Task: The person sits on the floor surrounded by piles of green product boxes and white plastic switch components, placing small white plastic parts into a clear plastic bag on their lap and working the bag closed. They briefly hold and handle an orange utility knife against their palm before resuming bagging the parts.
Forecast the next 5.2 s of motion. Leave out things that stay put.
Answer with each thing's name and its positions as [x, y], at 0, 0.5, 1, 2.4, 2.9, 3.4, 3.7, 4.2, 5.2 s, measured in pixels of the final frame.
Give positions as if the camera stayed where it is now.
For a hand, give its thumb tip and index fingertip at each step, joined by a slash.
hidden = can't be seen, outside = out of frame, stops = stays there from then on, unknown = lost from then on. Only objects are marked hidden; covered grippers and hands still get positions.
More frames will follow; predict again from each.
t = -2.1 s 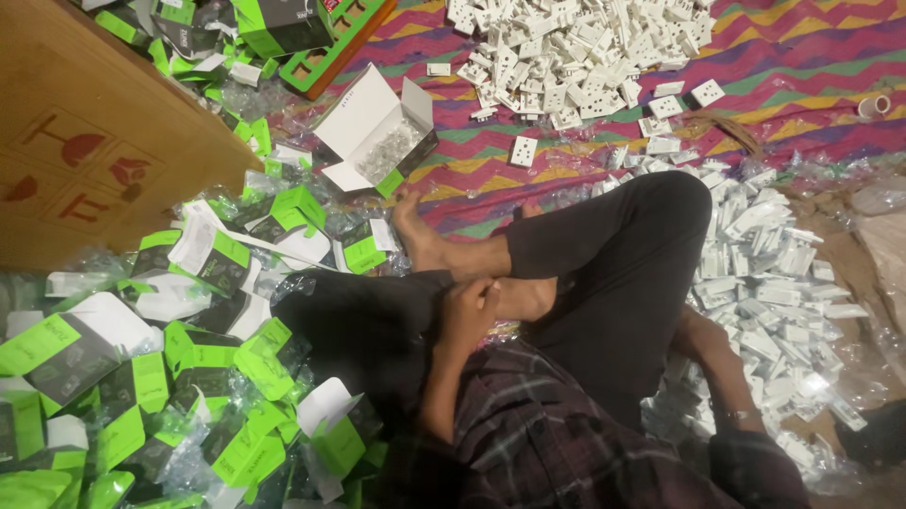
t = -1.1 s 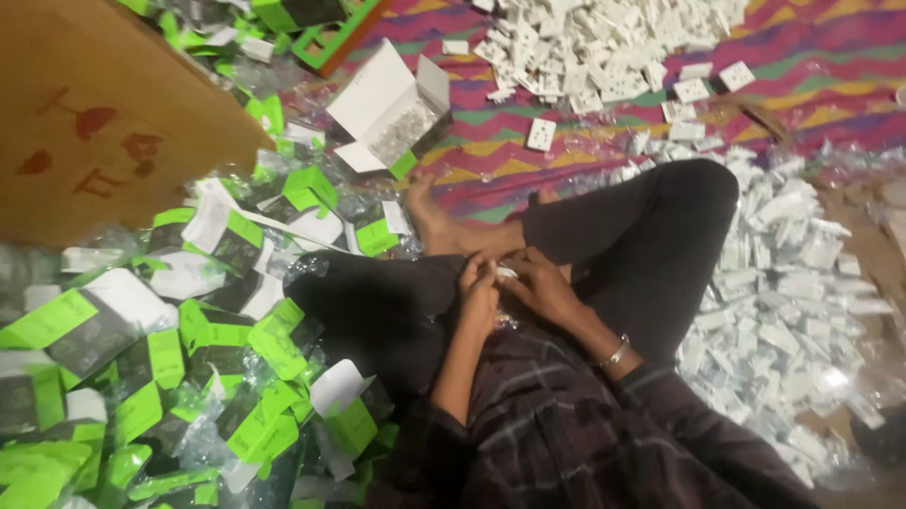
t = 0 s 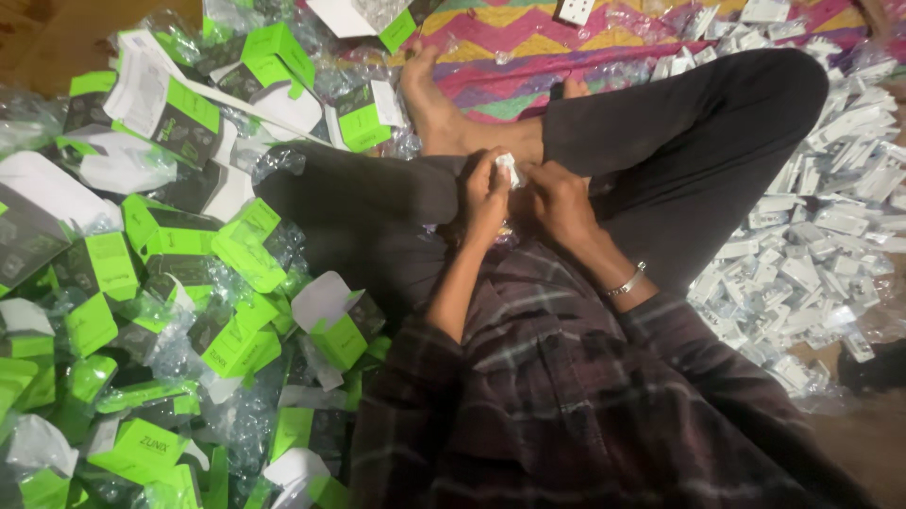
white plastic switch part: [507, 170] [482, 162] [489, 184] [487, 206] [486, 212] [480, 226] [486, 234] [487, 241] [503, 265]
orange utility knife: hidden hidden [510, 189] [507, 205] [506, 209] [504, 214] [503, 217] hidden hidden
left hand: [505, 169]/[507, 155] [477, 162]/[480, 146] [488, 182]/[489, 167] [484, 202]/[493, 190] [483, 209]/[485, 194] [494, 226]/[486, 215] [499, 235]/[492, 225] [501, 239]/[493, 232] [507, 273]/[495, 241]
right hand: [539, 191]/[522, 167] [507, 210]/[493, 186] [505, 192]/[505, 187] [504, 216]/[504, 206] [496, 215]/[496, 220] [499, 216]/[499, 209] [505, 217]/[500, 219] [511, 236]/[506, 230] [506, 269]/[513, 260]

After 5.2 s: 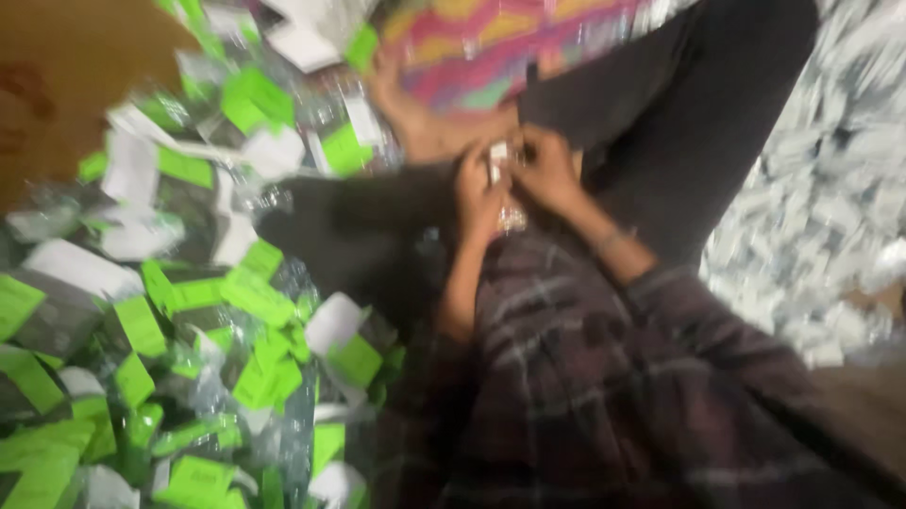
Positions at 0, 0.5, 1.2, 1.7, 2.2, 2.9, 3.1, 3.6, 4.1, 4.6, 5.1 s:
white plastic switch part: [498, 161] [492, 160] [470, 151] [482, 153] [472, 153] [469, 144] [469, 144] [481, 156] [454, 149] [468, 152] [464, 149]
orange utility knife: hidden hidden hidden hidden hidden [490, 128] [488, 134] [482, 147] [477, 160] hidden hidden
left hand: [506, 172]/[486, 139] [502, 168]/[491, 145] [478, 157]/[470, 134] [490, 155]/[482, 137] [477, 147]/[473, 130] [477, 146]/[471, 124] [474, 148]/[466, 124] [488, 159]/[485, 136] [463, 149]/[455, 128] [472, 152]/[471, 130] [474, 154]/[466, 129]
right hand: [501, 161]/[507, 149] [498, 148]/[502, 138] [479, 153]/[481, 139] [496, 136]/[494, 136] [486, 138]/[484, 137] [496, 118]/[494, 124] [474, 150]/[476, 136] [508, 115]/[501, 127] [468, 166]/[465, 142] [478, 169]/[485, 156] [481, 161]/[483, 149]

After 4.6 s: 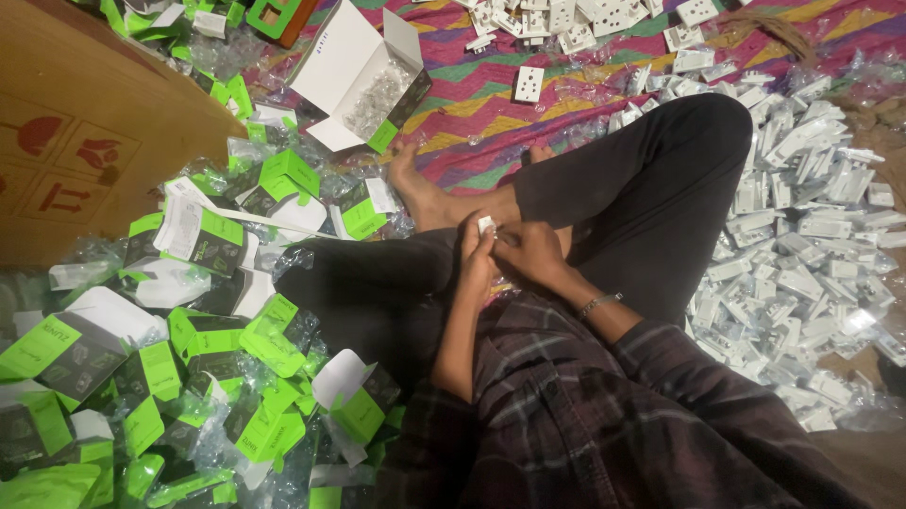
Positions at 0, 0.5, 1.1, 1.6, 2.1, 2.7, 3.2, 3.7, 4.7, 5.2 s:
white plastic switch part: [486, 228] [482, 225] [481, 230] [489, 232] [493, 229] [503, 220] [505, 220] [499, 222] [574, 99] hidden
left hand: [489, 228]/[487, 208] [491, 229]/[483, 208] [494, 235]/[483, 215] [496, 234]/[492, 215] [497, 226]/[492, 209] [512, 219]/[511, 210] [499, 211]/[502, 202] [484, 211]/[485, 203] [475, 200]/[491, 199] [527, 218]/[520, 191]
right hand: [495, 243]/[500, 231] [498, 235]/[500, 225] [499, 240]/[494, 222] [501, 239]/[499, 229] [514, 223]/[513, 219] [461, 102]/[467, 74] [502, 233]/[508, 212] [501, 235]/[510, 235] [572, 147]/[567, 152] [522, 188]/[495, 202]

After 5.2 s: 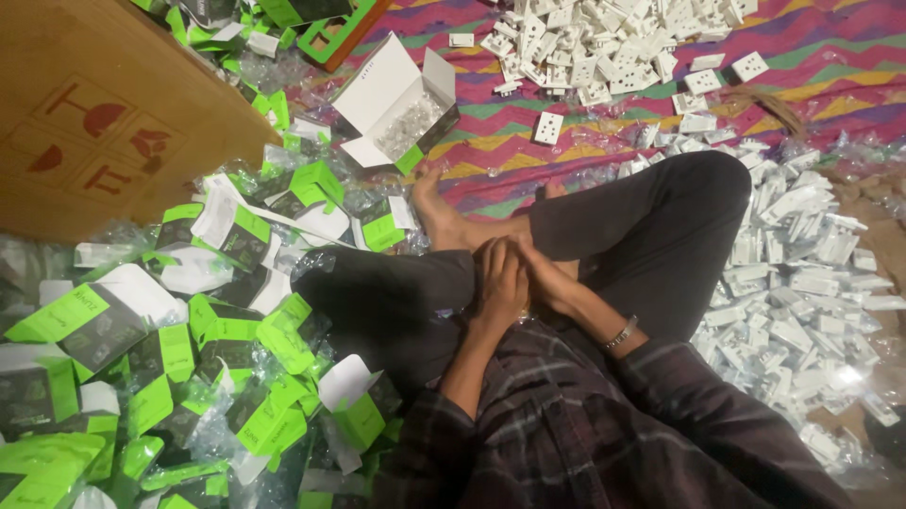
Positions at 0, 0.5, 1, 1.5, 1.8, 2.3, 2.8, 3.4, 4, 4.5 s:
white plastic switch part: hidden hidden hidden hidden hidden [657, 196] [485, 240] [520, 255] [481, 250] [479, 251]
left hand: [525, 264]/[520, 238] [351, 273]/[362, 265] [203, 364]/[235, 354] [273, 317]/[308, 310] [382, 259]/[343, 245] [503, 239]/[499, 228] [495, 233]/[499, 230] [522, 246]/[529, 247] [470, 236]/[484, 230] [470, 239]/[490, 242]
right hand: [523, 235]/[496, 245] [564, 258]/[543, 263] [706, 276]/[727, 249] [711, 267]/[711, 247] [703, 265]/[712, 243] [686, 197]/[694, 198] [512, 223]/[512, 215] [544, 204]/[534, 191] [498, 260]/[488, 249] [504, 272]/[499, 266]

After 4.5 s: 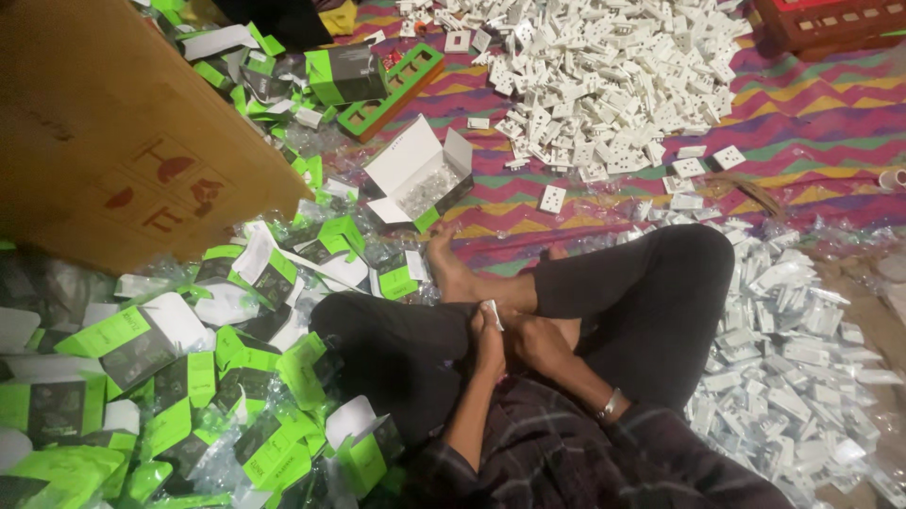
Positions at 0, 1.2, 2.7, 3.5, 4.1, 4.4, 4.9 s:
white plastic switch part: [491, 314] [497, 322] [493, 318] [493, 326] [505, 329] [494, 330] [491, 338]
small clear plastic bag: hidden hidden hidden hidden [517, 320] [501, 325] [483, 330]
left hand: [484, 301]/[502, 306] [489, 305]/[505, 307] [489, 316]/[495, 314] [500, 319]/[497, 318] [488, 314]/[480, 308] [481, 319]/[478, 307] [480, 322]/[482, 305]
right hand: [515, 336]/[511, 329] [504, 320]/[507, 319] [500, 324]/[500, 313] [507, 313]/[510, 313] [525, 300]/[524, 309] [516, 310]/[512, 311] [501, 337]/[502, 331]

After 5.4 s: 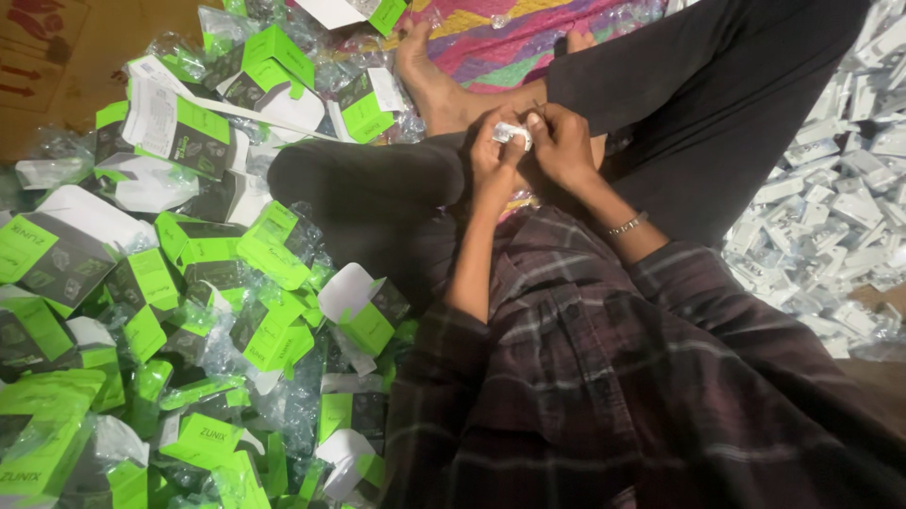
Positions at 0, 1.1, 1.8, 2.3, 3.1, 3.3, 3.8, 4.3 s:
white plastic switch part: [511, 136] [524, 162] [528, 156] [542, 151] [518, 168] [516, 171] [520, 156] [513, 154]
orange utility knife: [542, 116] hidden [569, 97] [587, 93] hidden hidden hidden [597, 80]
small clear plastic bag: [511, 133] [533, 134] [539, 132] [555, 123] [530, 130] [525, 133] [526, 144] [565, 103]
left hand: [527, 129]/[513, 99] [526, 152]/[537, 131] [539, 157]/[539, 157] [560, 162]/[562, 154] [514, 134]/[533, 150] [514, 140]/[531, 148] [531, 163]/[538, 158] [524, 163]/[537, 149]
right hand: [528, 110]/[531, 118] [545, 101]/[548, 110] [552, 94]/[552, 114] [566, 82]/[557, 106] [515, 138]/[510, 136] [517, 137]/[518, 134] [529, 125]/[529, 134] [586, 82]/[573, 101]

